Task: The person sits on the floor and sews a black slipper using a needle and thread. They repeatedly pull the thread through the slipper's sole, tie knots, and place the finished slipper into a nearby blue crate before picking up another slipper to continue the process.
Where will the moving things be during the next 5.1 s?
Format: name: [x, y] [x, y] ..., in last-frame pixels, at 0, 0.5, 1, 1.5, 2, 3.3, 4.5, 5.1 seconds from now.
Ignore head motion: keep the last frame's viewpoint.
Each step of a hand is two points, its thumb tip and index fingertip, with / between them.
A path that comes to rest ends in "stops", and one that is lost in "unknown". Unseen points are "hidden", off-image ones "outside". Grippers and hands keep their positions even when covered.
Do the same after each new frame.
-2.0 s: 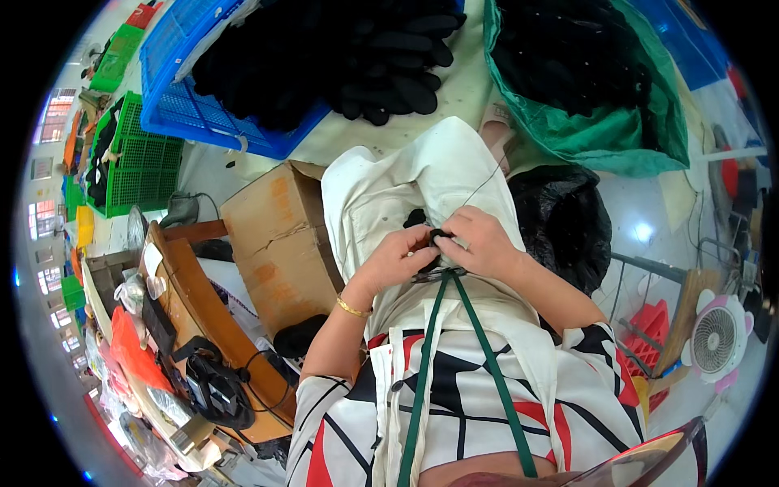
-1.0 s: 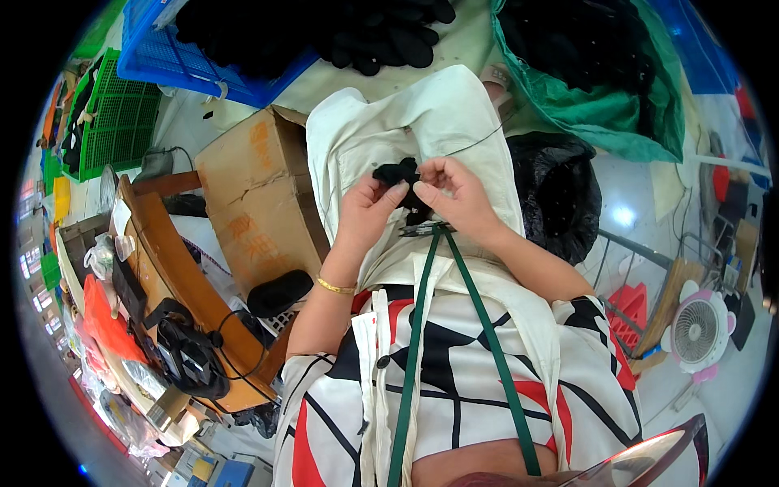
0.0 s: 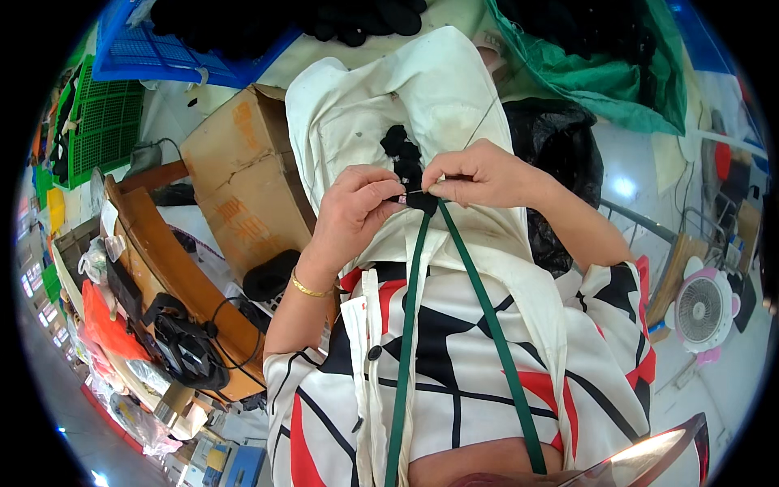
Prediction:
small black bow with rhinestone: [411, 198] [414, 209] [417, 218] [420, 222] [426, 223] [389, 205] [390, 165] [422, 86]
needle with black thread: [417, 191] [413, 201] [413, 207] [417, 210] [422, 213] [404, 199] [500, 127] [443, 79]
left hand: [399, 203]/[401, 187] [400, 212]/[403, 198] [405, 220]/[408, 205] [407, 225]/[411, 211] [411, 227]/[415, 213] [408, 205]/[406, 194] [400, 167]/[396, 159] [372, 77]/[368, 65]
right hand: [439, 192]/[432, 191] [441, 201]/[428, 202] [430, 209]/[420, 209] [430, 211]/[425, 212] [437, 213]/[428, 217] [413, 207]/[412, 190] [502, 128]/[500, 113] [435, 86]/[434, 83]

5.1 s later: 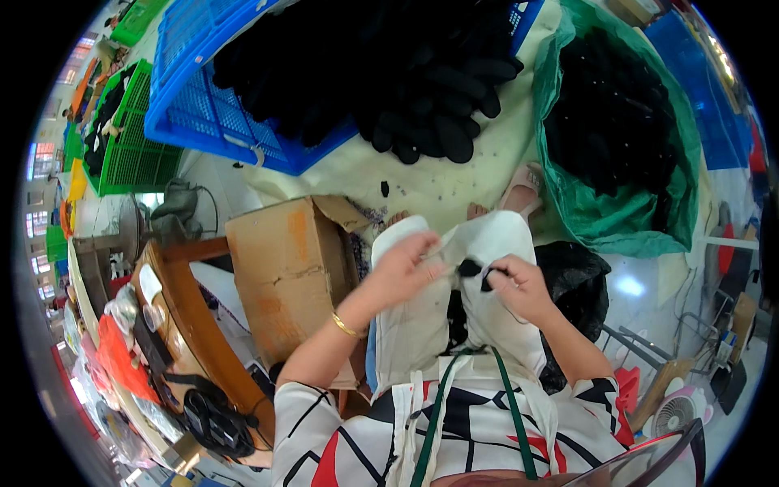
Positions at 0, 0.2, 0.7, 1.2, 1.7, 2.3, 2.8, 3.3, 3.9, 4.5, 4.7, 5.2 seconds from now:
small black bow with rhinestone: [478, 274] [484, 227] [497, 243] [491, 239] [486, 234] [493, 226] [485, 229] [479, 231] [454, 303] [443, 298] [421, 324] [420, 328]
needle with black thread: [497, 272] [499, 230] hidden hidden hidden hidden hidden hidden [456, 299] [451, 297] [422, 333] [426, 317]
black slipper: hidden hidden hidden hidden hidden hidden hidden [281, 297] [385, 281] [405, 320] stops
bunch of black slippers: hidden hidden outside [297, 59] [263, 288] [275, 294] [266, 297] stops
left hand: [441, 263]/[437, 244] [397, 104]/[375, 82] [385, 8]/outside [319, 85]/[281, 68] [250, 313]/[253, 306] [254, 324]/[243, 329] [313, 294]/[309, 289] [277, 282]/[270, 277] [362, 268]/[365, 270] [410, 326]/[410, 327] [415, 327]/[414, 324] [414, 318]/[412, 314]
right hand: [490, 279]/[489, 272] [493, 236]/[497, 229] [501, 254]/[506, 237] [497, 250]/[501, 240] [491, 242]/[494, 236] [497, 236]/[501, 229] [491, 238]/[495, 231] [485, 240]/[491, 235] [455, 308]/[456, 296] [451, 306]/[447, 301] [428, 341]/[428, 332] [439, 324]/[437, 321]

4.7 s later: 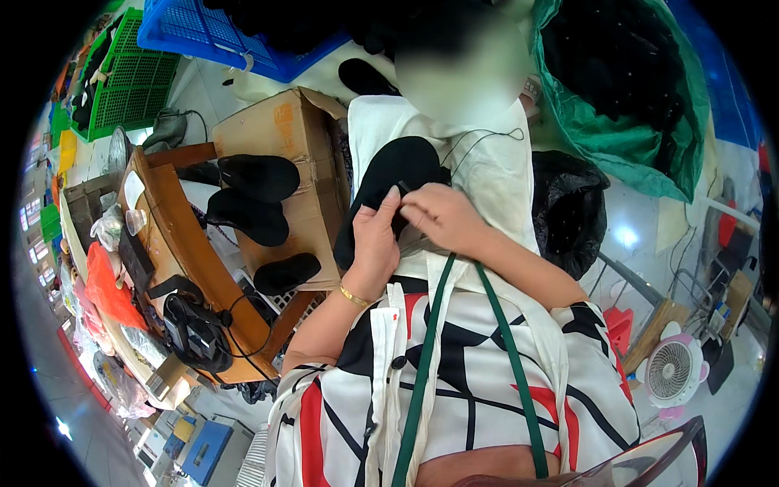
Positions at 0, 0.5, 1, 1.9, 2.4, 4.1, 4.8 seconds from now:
small black bow with rhinestone: [403, 189] [403, 196] [403, 197] [401, 203] hidden hidden [429, 213]
needle with black thread: [404, 200] [409, 184] [408, 185] [408, 191] [402, 178] hidden hidden
black slipper: [387, 190] [387, 186] [387, 186] [391, 189] [385, 193] [446, 183] [434, 180]
left hand: [397, 192]/[395, 191] [395, 184]/[394, 182] [396, 184]/[396, 182] [393, 187]/[393, 193] [411, 198]/[416, 190] [447, 214]/[451, 196] [439, 219]/[429, 204]
right hand: [411, 208]/[411, 200] [423, 191]/[421, 190] [422, 194]/[420, 190] [419, 198]/[417, 192] [420, 177]/[417, 169] unknown

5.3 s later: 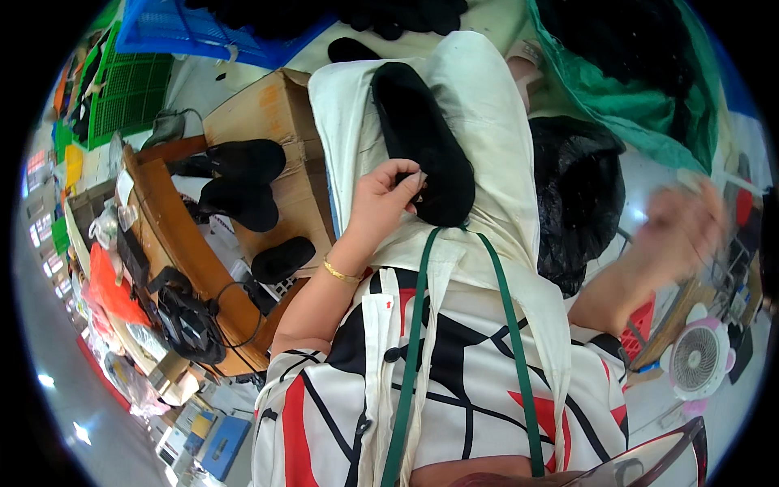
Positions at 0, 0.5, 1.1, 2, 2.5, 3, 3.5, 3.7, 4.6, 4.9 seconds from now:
small black bow with rhinestone: [417, 185] [415, 185] [421, 184] [434, 184] [436, 182] [433, 183] hidden hidden hidden hidden
needle with black thread: hidden [637, 192] [427, 176] [445, 183] [447, 186] [441, 178] [437, 156] [423, 159] [407, 187] [402, 177]
black slipper: [424, 144] [422, 143] [419, 140] [419, 134] [419, 132] [421, 128] [421, 130] [420, 130] [407, 144] [409, 142]
left hand: [419, 176]/[421, 172] [413, 172]/[417, 171] [411, 172]/[417, 170] [427, 182]/[425, 172] [431, 183]/[429, 175] [423, 184]/[420, 176] [424, 187]/[423, 181] [422, 187]/[422, 184] [405, 197]/[400, 184] [404, 191]/[402, 178]
right hand: [690, 204]/[692, 188] [653, 182]/[648, 182] [446, 188]/[439, 181] [447, 191]/[447, 195] [445, 190]/[445, 192] [432, 189]/[434, 183] [450, 176]/[435, 158] [435, 169]/[430, 160] [409, 189]/[417, 186] [405, 185]/[411, 182]

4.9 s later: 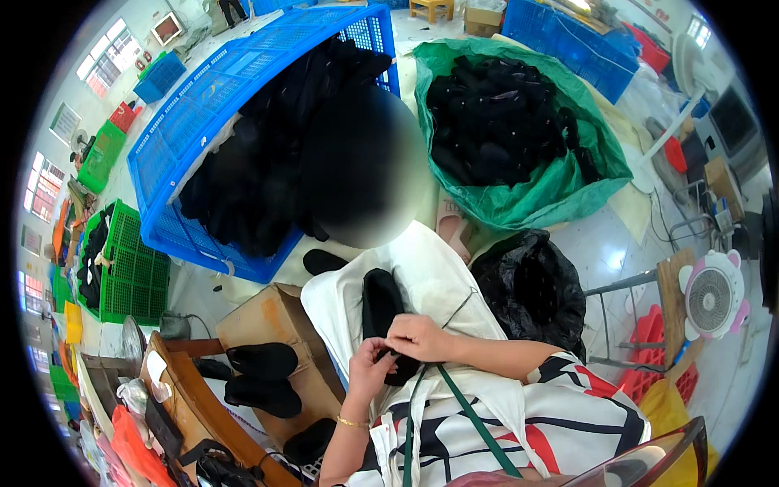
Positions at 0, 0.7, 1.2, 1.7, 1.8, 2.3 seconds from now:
needle with black thread: [388, 342] [481, 260] [636, 176] [423, 319] [405, 345] [402, 352]
left hand: [394, 355]/[390, 346] [400, 370]/[396, 361] [398, 365]/[396, 357] [394, 371]/[399, 359] stops
right hand: [392, 347]/[395, 344] [489, 226]/[489, 240] [645, 167]/[638, 169] [433, 317]/[427, 315] [417, 345]/[412, 342] [417, 352]/[409, 349]

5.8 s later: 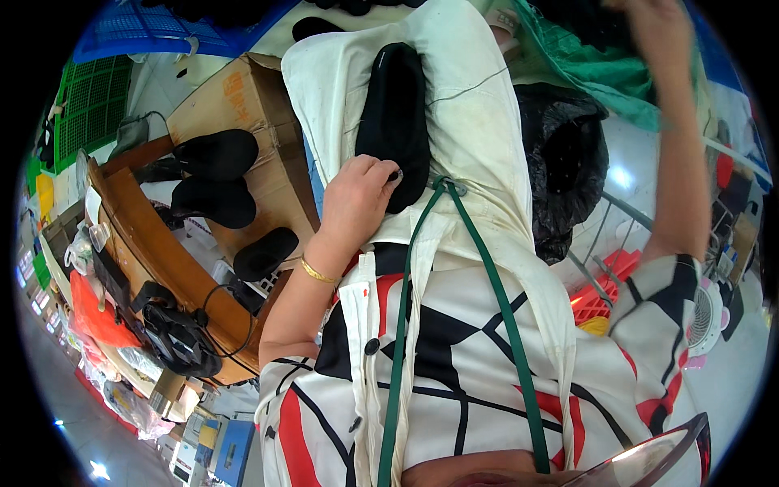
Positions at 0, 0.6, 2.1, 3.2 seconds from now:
needle with black thread: hidden [405, 159] [403, 175] [389, 162]
left hand: [393, 181]/[393, 169] [386, 188]/[389, 176] [375, 192]/[384, 180] [385, 190]/[391, 176]
right hand: outside [422, 169]/[418, 166] [408, 189]/[406, 183] [390, 165]/[394, 162]

